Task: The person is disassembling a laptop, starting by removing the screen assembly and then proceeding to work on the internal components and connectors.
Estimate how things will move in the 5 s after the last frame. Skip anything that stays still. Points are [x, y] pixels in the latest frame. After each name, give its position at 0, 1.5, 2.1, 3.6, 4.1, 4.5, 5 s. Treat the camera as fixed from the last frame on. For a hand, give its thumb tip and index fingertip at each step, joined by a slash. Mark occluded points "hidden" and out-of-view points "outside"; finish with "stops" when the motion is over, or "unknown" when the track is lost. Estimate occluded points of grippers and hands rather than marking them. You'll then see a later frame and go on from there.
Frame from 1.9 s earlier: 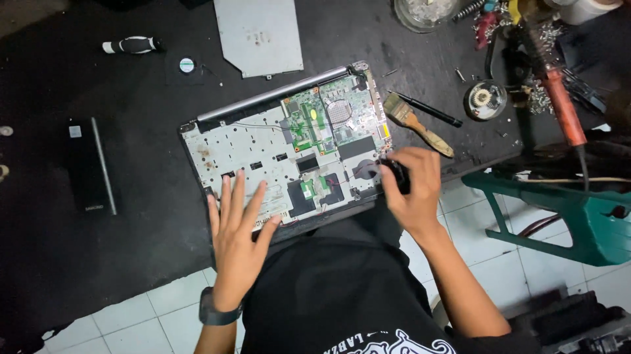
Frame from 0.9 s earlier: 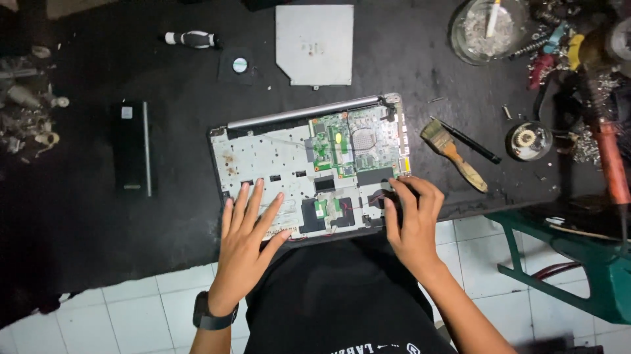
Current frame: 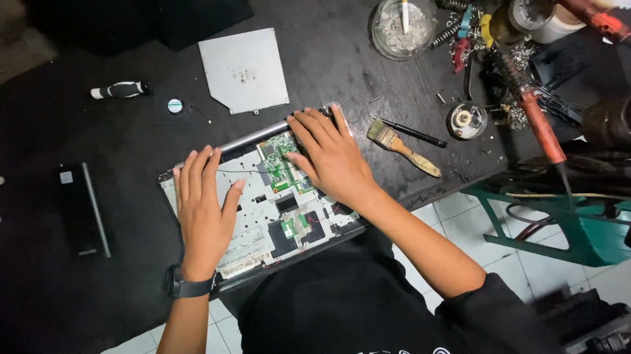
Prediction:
opened laptop with exposed motherboard: [271, 193] [270, 207] [270, 199] stops
slim black precision screwdriver: [414, 134] [414, 134] [414, 134] [414, 134] [420, 132] [310, 277] [314, 282]
short silver screwdriver bit: [378, 119] [378, 119] [378, 119] [378, 119] [387, 113] [289, 255] [323, 189]
left hand: [242, 182]/[219, 153] [226, 144]/[224, 142] [198, 151]/[198, 154] [259, 232]/[262, 216] [249, 239]/[256, 228] [326, 275]/[337, 261] [314, 286]/[335, 292]
right hand: [287, 154]/[288, 120] [280, 126]/[290, 120] [295, 117]/[304, 114] [430, 164]/[426, 162] [430, 137]/[439, 135] [318, 285]/[305, 268] [336, 246]/[337, 261]

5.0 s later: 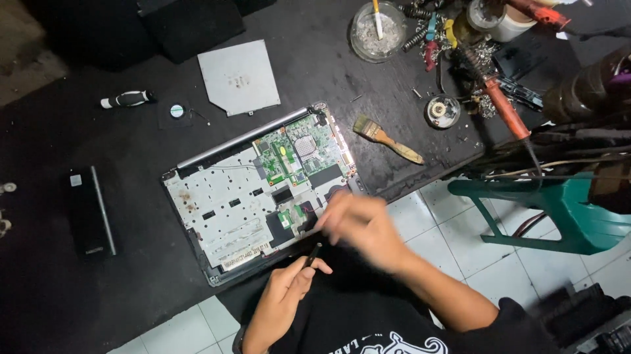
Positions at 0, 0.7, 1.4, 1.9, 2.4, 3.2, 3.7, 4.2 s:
slim black precision screwdriver: [309, 262] [276, 272] [299, 265] [295, 262] [294, 266] [303, 269] [309, 274] [308, 273]
thin dark screwdriver bit: [357, 97] [353, 96] [314, 252] [311, 252] hidden hidden hidden hidden
short silver screwdriver bit: [313, 175] [345, 111] stops
left hand: [309, 267]/[331, 274] [277, 273]/[292, 269] [304, 271]/[317, 256] [305, 266]/[315, 251] [301, 267]/[315, 255] [308, 273]/[320, 259] [309, 277]/[321, 273] [311, 271]/[320, 280]
right hand: [326, 220]/[328, 234] [355, 99]/[359, 89] [314, 241]/[314, 244] [315, 243]/[315, 245] [316, 248]/[315, 250] [318, 253]/[318, 255] [316, 262]/[318, 262] [317, 256]/[319, 265]

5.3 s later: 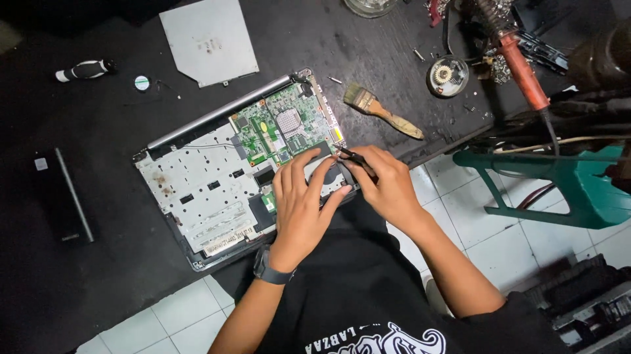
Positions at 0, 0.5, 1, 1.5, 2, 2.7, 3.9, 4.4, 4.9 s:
slim black precision screwdriver: [361, 163] [358, 162] [379, 163] [402, 161] [387, 145] [388, 143] [389, 142] [387, 141] [362, 147]
left hand: [348, 188]/[334, 160] [349, 187]/[336, 160] [336, 176]/[330, 163] [334, 173]/[328, 177] stops
right hand: [350, 162]/[342, 152] [351, 164]/[341, 151] [381, 162]/[370, 151] [396, 161]/[387, 156] [368, 145]/[367, 144] [373, 142]/[370, 141] [374, 142]/[371, 141] [372, 141]/[370, 141] [350, 151]/[370, 134]

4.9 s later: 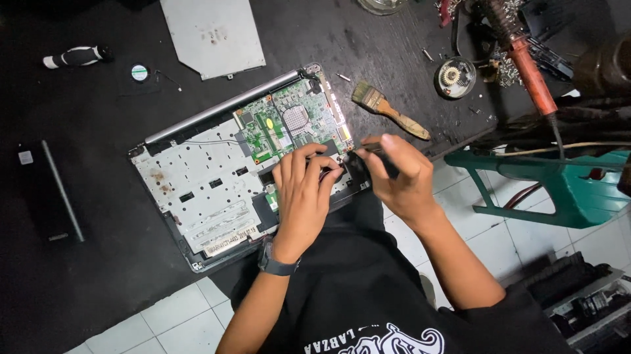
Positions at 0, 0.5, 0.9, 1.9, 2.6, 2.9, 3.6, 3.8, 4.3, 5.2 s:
slim black precision screwdriver: [373, 148] [365, 159] [375, 149] [378, 153] [379, 152] [414, 161] [386, 153] [385, 170] [409, 181] [366, 182]
left hand: [339, 170]/[335, 173] [339, 169]/[334, 171] [342, 171]/[336, 168] [324, 164]/[324, 160] [302, 196]/[305, 192] [335, 197]/[337, 173] [237, 171]/[251, 169] [200, 100]/[209, 95] [208, 54]/[213, 50] [250, 209]/[241, 180]
right hand: [359, 151]/[383, 134] [356, 156]/[372, 157] [363, 152]/[396, 137] [362, 156]/[398, 144] [366, 153]/[398, 140] [382, 169]/[464, 144] [358, 165]/[430, 127] [362, 182]/[423, 144] [391, 190]/[441, 163] [349, 185]/[385, 170]

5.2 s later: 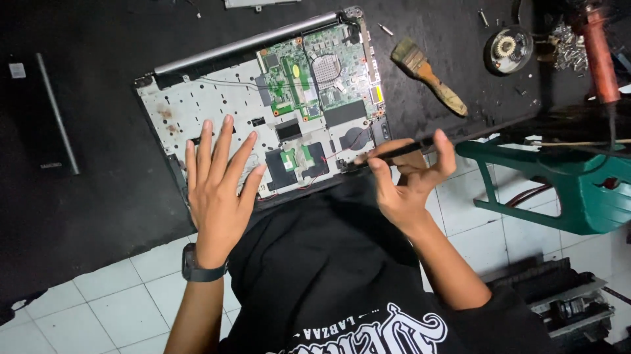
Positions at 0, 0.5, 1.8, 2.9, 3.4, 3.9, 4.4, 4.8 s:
slim black precision screwdriver: [399, 151] [373, 170] [274, 187] [253, 212] [256, 213] [259, 214] [260, 220] [267, 215]
left hand: [263, 166]/[256, 132] [242, 161]/[249, 144] [239, 164]/[235, 137] stops
right hand: [377, 154]/[428, 139] [340, 180]/[407, 153] [265, 192]/[275, 165] [253, 210]/[242, 224] [260, 214]/[244, 226] [260, 222]/[252, 233] [262, 222]/[256, 241] [268, 213]/[264, 230]

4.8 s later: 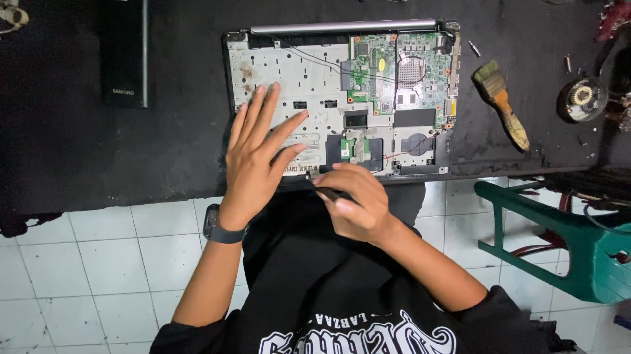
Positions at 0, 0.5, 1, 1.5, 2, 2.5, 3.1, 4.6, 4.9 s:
slim black precision screwdriver: [326, 193] [442, 181] [487, 176] [496, 198] [507, 186] [502, 119] [498, 128] stops
left hand: [303, 143]/[307, 114] [322, 172]/[322, 159] [365, 129]/[375, 126] outside [316, 19]/[326, 8] [310, 132]/[309, 110] [309, 130]/[315, 122] [329, 175]/[329, 170] [340, 182]/[338, 176]
right hand: [321, 193]/[330, 205] [403, 185]/[503, 172] [454, 179]/[555, 176] [477, 201]/[542, 200] [487, 189]/[563, 183] [498, 133]/[472, 124] [497, 130]/[475, 127] [495, 137]/[472, 134] [500, 135]/[476, 130]

